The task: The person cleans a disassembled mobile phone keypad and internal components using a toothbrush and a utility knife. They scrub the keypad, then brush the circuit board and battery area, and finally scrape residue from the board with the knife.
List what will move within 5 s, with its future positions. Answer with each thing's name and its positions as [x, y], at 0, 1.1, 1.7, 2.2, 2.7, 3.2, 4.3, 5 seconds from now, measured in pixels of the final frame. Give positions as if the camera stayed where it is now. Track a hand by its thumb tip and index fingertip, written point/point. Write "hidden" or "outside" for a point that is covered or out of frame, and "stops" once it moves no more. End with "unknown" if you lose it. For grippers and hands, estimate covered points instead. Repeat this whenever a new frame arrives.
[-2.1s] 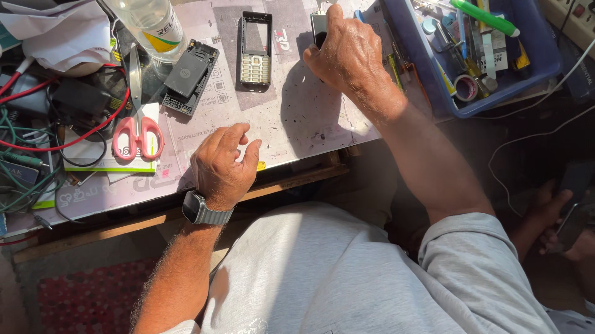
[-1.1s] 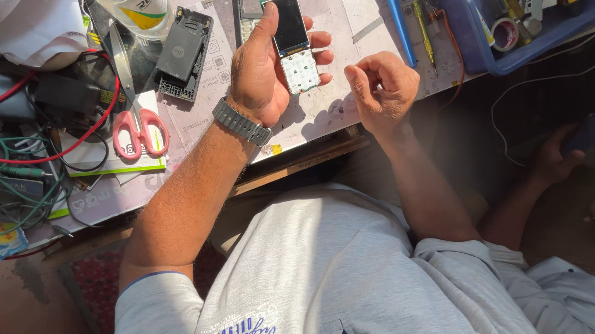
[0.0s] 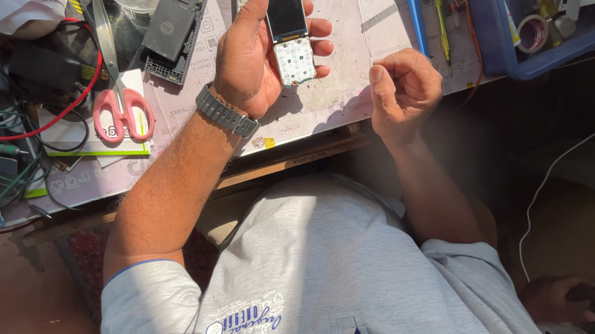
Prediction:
phone circuit board with screen: [289, 32] [291, 14] [287, 5] [278, 4] [274, 1] [273, 12] [292, 62] [295, 67]
blue toothbrush: [415, 11] [415, 11] [415, 11] outside [325, 68] [325, 66] [358, 36] [366, 26]
left hand: outside/[308, 7] outside outside outside outside outside [302, 95]/[328, 32] [301, 98]/[330, 37]
right hand: [377, 66]/[379, 70] [357, 83]/[363, 78] [435, 39]/[453, 25] [430, 10]/outside [338, 89]/[327, 58] [335, 89]/[324, 57] [362, 51]/[354, 20] [370, 51]/[370, 17]

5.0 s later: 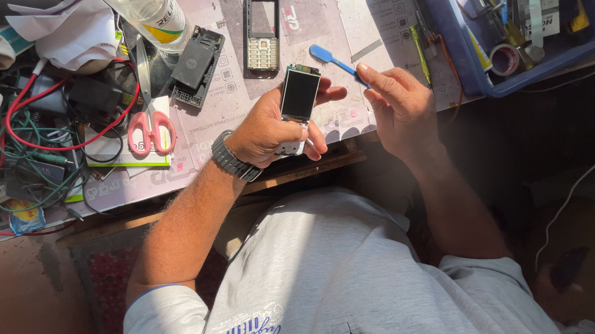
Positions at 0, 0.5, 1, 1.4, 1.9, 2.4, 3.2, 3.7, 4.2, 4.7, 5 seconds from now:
phone circuit board with screen: [297, 109] [295, 108] [290, 105] [270, 87] [263, 86] [254, 84] [251, 81] [248, 82] [247, 82] [250, 83] [259, 87]
blue toothbrush: [358, 75] [362, 77] [375, 72] [330, 116] [317, 120] [301, 138] [303, 144] [319, 126] [316, 136] [327, 131] [321, 118]
left hand: [301, 136]/[327, 84] [300, 134]/[327, 83] [305, 113]/[318, 75] [225, 72]/[282, 52] [215, 75]/[275, 52] [202, 72]/[276, 70] [203, 72]/[270, 58] [197, 72]/[259, 53] [205, 68]/[262, 57] [207, 69]/[259, 50] [212, 70]/[273, 54]
right hand: [363, 95]/[359, 69] [368, 98]/[363, 72] [380, 90]/[380, 63] [336, 129]/[326, 108] [326, 131]/[315, 111] [314, 155]/[303, 134] [312, 159]/[302, 136] [328, 142]/[320, 119] [327, 151]/[317, 129] [337, 142]/[330, 121] [329, 135]/[321, 112]

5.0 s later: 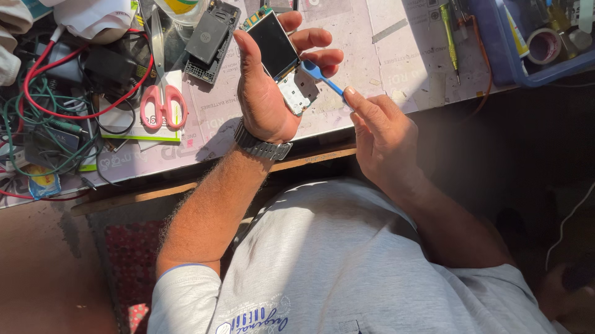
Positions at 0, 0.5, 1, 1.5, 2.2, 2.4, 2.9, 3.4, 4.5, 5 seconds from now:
phone circuit board with screen: [281, 60] [286, 66] [294, 68] [295, 76] [289, 81] [280, 77] [283, 74] [284, 74] [266, 71] [273, 73]
blue toothbrush: [346, 96] [338, 105] [326, 107] [343, 62] [330, 77] [372, 67] [325, 114] [326, 114] [368, 106] [348, 73]
left hand: [232, 40]/[297, 25] [234, 45]/[304, 24] [242, 44]/[314, 31] [243, 33]/[323, 39] [235, 34]/[321, 44] [231, 40]/[305, 44] [241, 43]/[308, 41] [234, 42]/[308, 41] [209, 47]/[283, 39] [214, 43]/[286, 35]
right hand: [351, 116]/[345, 91] [347, 122]/[338, 98] [336, 116]/[326, 94] [354, 76]/[341, 47] [354, 93]/[331, 71] [376, 88]/[362, 67] [338, 126]/[325, 107] [340, 125]/[324, 107] [371, 124]/[375, 103] [327, 108]/[327, 94]

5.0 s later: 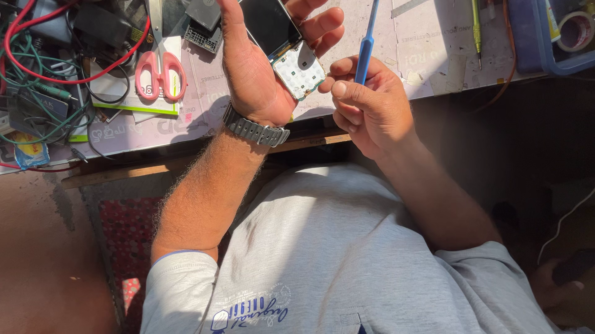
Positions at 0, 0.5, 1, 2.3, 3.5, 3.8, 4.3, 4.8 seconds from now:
blue toothbrush: [366, 46] [353, 59] [369, 35] [377, 39] [358, 45] [358, 45] [361, 46] [363, 45]
left hand: [214, 3]/outside [216, 5]/outside [221, 5]/[303, 1] [227, 12]/[312, 4] [232, 18]/[308, 8] [235, 19]/[311, 9] [238, 9]/[305, 6] [241, 8]/[308, 5]
right hand: [340, 86]/[340, 70] [324, 99]/[323, 83] [332, 70]/[334, 59] [334, 78]/[341, 67] [328, 87]/[329, 61] [322, 90]/[329, 61] [333, 86]/[334, 64] [333, 83]/[334, 64]

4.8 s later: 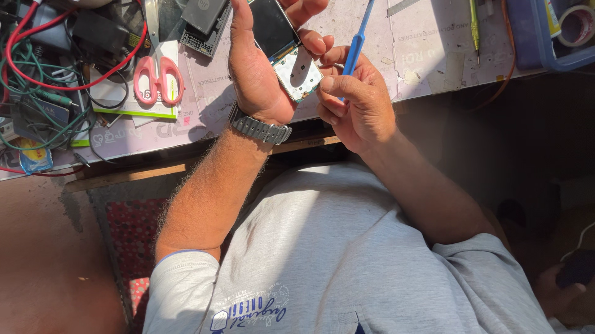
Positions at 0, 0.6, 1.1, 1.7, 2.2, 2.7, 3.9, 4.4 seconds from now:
phone circuit board with screen: [283, 45] [283, 45] [281, 44] [291, 31] [285, 31] [282, 31] [279, 50] [277, 56]
blue toothbrush: [358, 41] [358, 41] [358, 41] [382, 33] [320, 106] [376, 59] [356, 42] [375, 40]
left hand: [229, 6]/outside [232, 5]/outside [230, 2]/[292, 1] [270, 19]/outside [294, 30]/[280, 18] [261, 25]/outside [234, 13]/[285, 20] [228, 7]/[296, 12]
right hand: [327, 80]/[329, 61] [325, 81]/[328, 67] [325, 79]/[326, 73] [333, 73]/[337, 64] [310, 102]/[307, 82] [364, 89]/[358, 61] [326, 79]/[322, 67] [374, 50]/[379, 43]

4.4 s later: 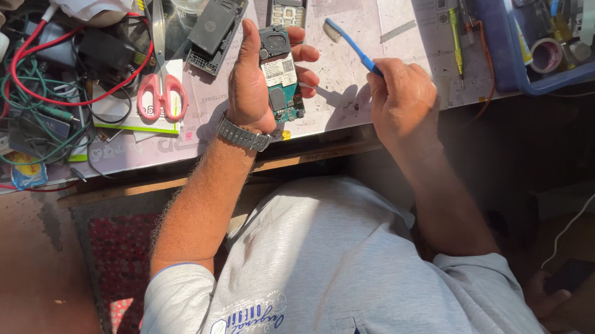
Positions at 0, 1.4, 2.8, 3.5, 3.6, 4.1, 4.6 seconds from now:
phone circuit board with screen: [280, 74] [289, 83] [283, 89] [289, 88] stops
blue toothbrush: [367, 63] [363, 49] [368, 45] [363, 52] stops
left hand: [239, 30]/[297, 37] [292, 58]/[313, 45] [289, 75]/[298, 52] [289, 60]/[302, 49] [291, 58]/[304, 51] [288, 56]/[303, 48] [285, 63]/[302, 53]
right hand: [367, 72]/[371, 65] [374, 67]/[377, 58] [357, 69]/[366, 57] outside outside outside [412, 22]/[409, 10]

